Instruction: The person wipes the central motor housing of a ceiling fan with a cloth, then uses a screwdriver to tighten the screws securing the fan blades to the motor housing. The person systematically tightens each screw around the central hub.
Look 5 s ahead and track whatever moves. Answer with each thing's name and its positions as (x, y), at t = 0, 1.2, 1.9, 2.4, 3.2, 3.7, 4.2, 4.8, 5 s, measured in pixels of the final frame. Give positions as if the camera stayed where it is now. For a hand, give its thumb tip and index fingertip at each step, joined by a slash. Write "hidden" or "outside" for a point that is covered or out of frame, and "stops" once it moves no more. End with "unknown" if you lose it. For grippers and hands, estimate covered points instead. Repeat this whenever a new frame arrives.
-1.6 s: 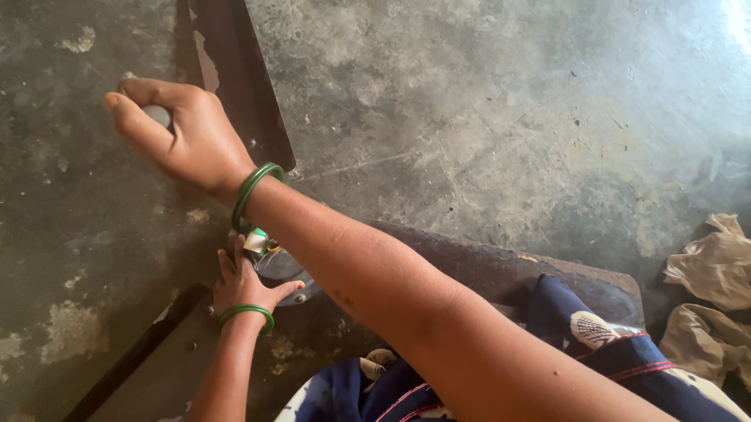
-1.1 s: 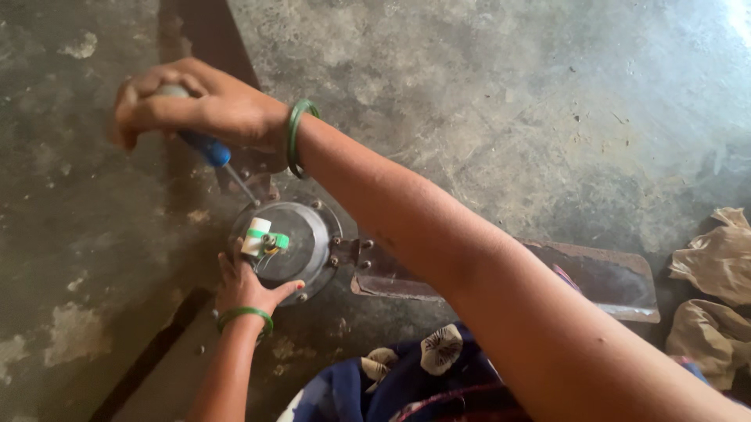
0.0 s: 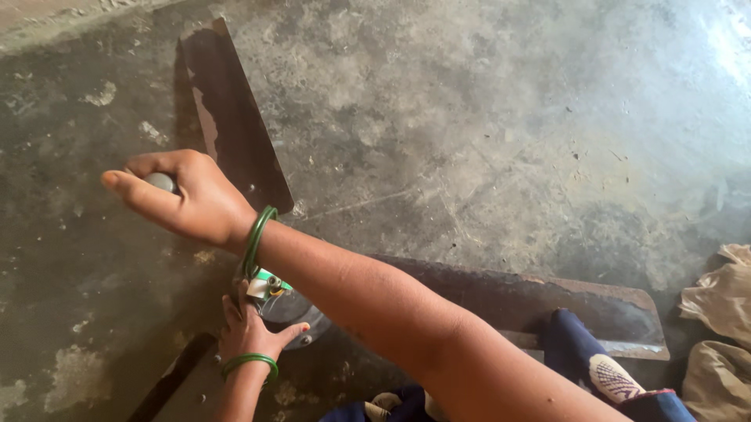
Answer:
blue-handled screwdriver: (161, 184) (179, 205) (252, 199) (252, 200) (254, 177) (252, 147) (279, 161) (261, 198) (257, 197)
right hand: (112, 184)/(139, 208) (134, 198)/(159, 221) (208, 121)/(236, 158) (202, 128)/(233, 157) (202, 118)/(222, 142) (203, 126)/(228, 149) (236, 142)/(256, 164) (224, 122)/(245, 146) (220, 123)/(242, 144)

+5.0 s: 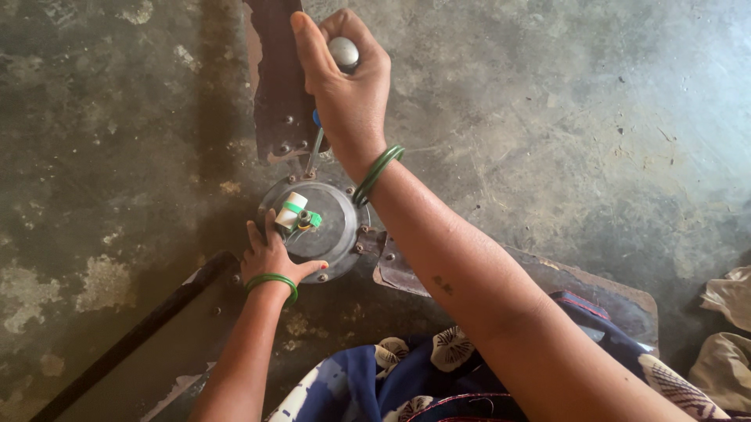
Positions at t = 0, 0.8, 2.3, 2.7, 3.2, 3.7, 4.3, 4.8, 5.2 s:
blue-handled screwdriver: (320, 115) (333, 61) (291, 125) (299, 115) (288, 107) (286, 112) (284, 118) (299, 147) (280, 145)
right hand: (300, 24)/(314, 55) (291, 27)/(308, 58) (239, 54)/(217, 87) (268, 16)/(251, 41) (249, 31)/(236, 48) (248, 39)/(238, 59) (248, 53)/(243, 73) (271, 110)/(233, 99) (226, 93)/(230, 124)

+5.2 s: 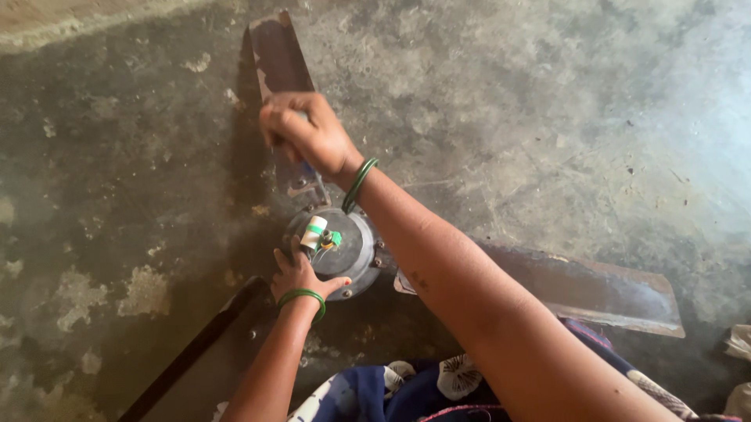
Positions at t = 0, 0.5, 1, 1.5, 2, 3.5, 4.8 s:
blue-handled screwdriver: (311, 158) (314, 151) (318, 155) (320, 153) (364, 138) (399, 214) (385, 247)
left hand: (347, 283)/(289, 235) (349, 285)/(289, 235) (348, 285)/(290, 235) (348, 285)/(291, 235) (350, 280)/(290, 237) (306, 263)/(276, 252) (332, 271)/(294, 241)
right hand: (271, 114)/(271, 139) (281, 84)/(285, 116) (290, 86)/(289, 113) (300, 89)/(297, 117) (409, 70)/(395, 100) (416, 165)/(414, 191) (400, 205)/(405, 233)

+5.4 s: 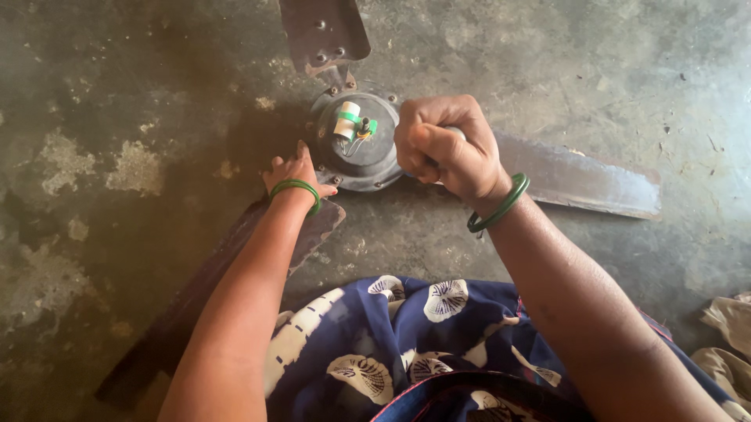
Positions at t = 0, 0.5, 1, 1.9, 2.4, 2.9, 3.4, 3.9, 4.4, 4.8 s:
blue-handled screwdriver: (444, 143) (428, 136) (367, 156) (366, 152) (368, 149) (366, 153) (364, 152) (363, 153) (346, 154) (334, 162)
left hand: (336, 194)/(298, 140) (336, 196)/(299, 140) (339, 196)/(300, 141) (340, 196)/(300, 142) (339, 196)/(300, 143) (340, 196)/(300, 143) (340, 196)/(301, 143) (340, 196)/(301, 143) (339, 198)/(301, 141) (333, 168)/(301, 140)
right hand: (420, 130)/(426, 163) (402, 119)/(413, 156) (386, 94)/(385, 136) (394, 80)/(385, 123) (397, 78)/(387, 122) (394, 79)/(385, 122) (395, 78)/(385, 129) (389, 80)/(382, 126) (326, 105)/(300, 107) (293, 175)/(247, 137)

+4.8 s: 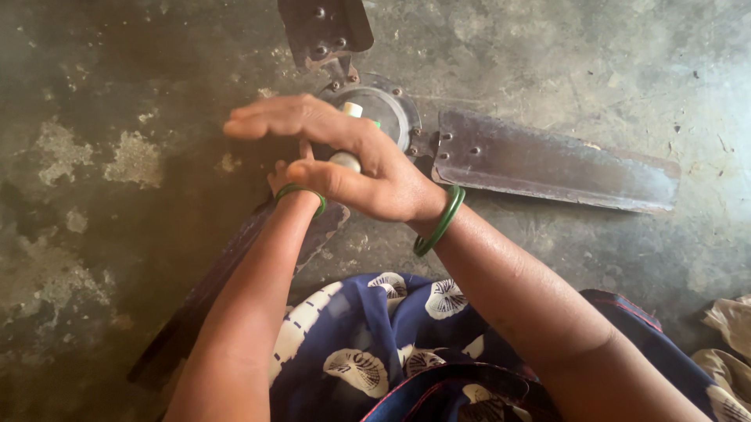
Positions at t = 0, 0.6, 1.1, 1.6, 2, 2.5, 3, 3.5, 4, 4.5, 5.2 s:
blue-handled screwdriver: (345, 163) (352, 154) (363, 161) (374, 155) (353, 162) (356, 148) (369, 151) (356, 147) (336, 143) (315, 129) (319, 122)
left hand: (336, 163)/(305, 134) (349, 176)/(311, 142) (341, 192)/(303, 141) (343, 196)/(304, 141) (349, 178)/(307, 134) (343, 197)/(302, 142) (343, 198)/(303, 144) (346, 196)/(307, 146) stops
right hand: (303, 175)/(256, 134) (312, 140)/(315, 163) (327, 133)/(329, 160) (410, 83)/(392, 119) (315, 206)/(298, 193) (341, 104)/(350, 146) (359, 116)/(361, 148) (375, 74)/(385, 123) (321, 96)/(344, 125) (276, 96)/(296, 90) (291, 104)/(305, 87)

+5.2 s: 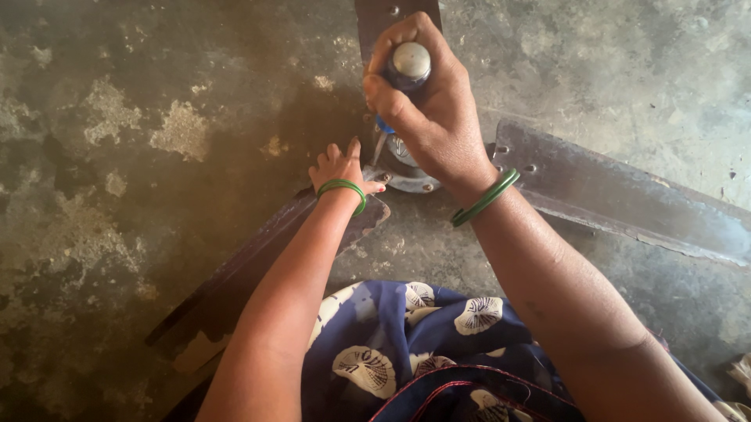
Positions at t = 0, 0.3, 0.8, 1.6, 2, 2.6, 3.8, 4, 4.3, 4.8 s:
blue-handled screwdriver: (393, 105) (391, 100) (390, 92) (363, 91) (374, 82) (375, 84) (389, 77) (386, 66) (343, 53) (340, 78)
left hand: (384, 191)/(353, 138) (384, 191)/(353, 138) (384, 191)/(353, 137) (383, 189)/(355, 132) (385, 189)/(355, 134) (385, 189)/(357, 135) (372, 125)/(355, 92) (350, 54)/(340, 9) (378, 19)/(371, 5) (366, 31)/(357, 57)
right hand: (370, 84)/(386, 68) (366, 82)/(381, 68) (360, 87)/(375, 74) (330, 107)/(346, 79) (340, 94)/(356, 80) (343, 99)/(357, 79) (360, 80)/(371, 52) (352, 72)/(360, 32) (348, 89)/(346, 55) (439, 169)/(462, 120)

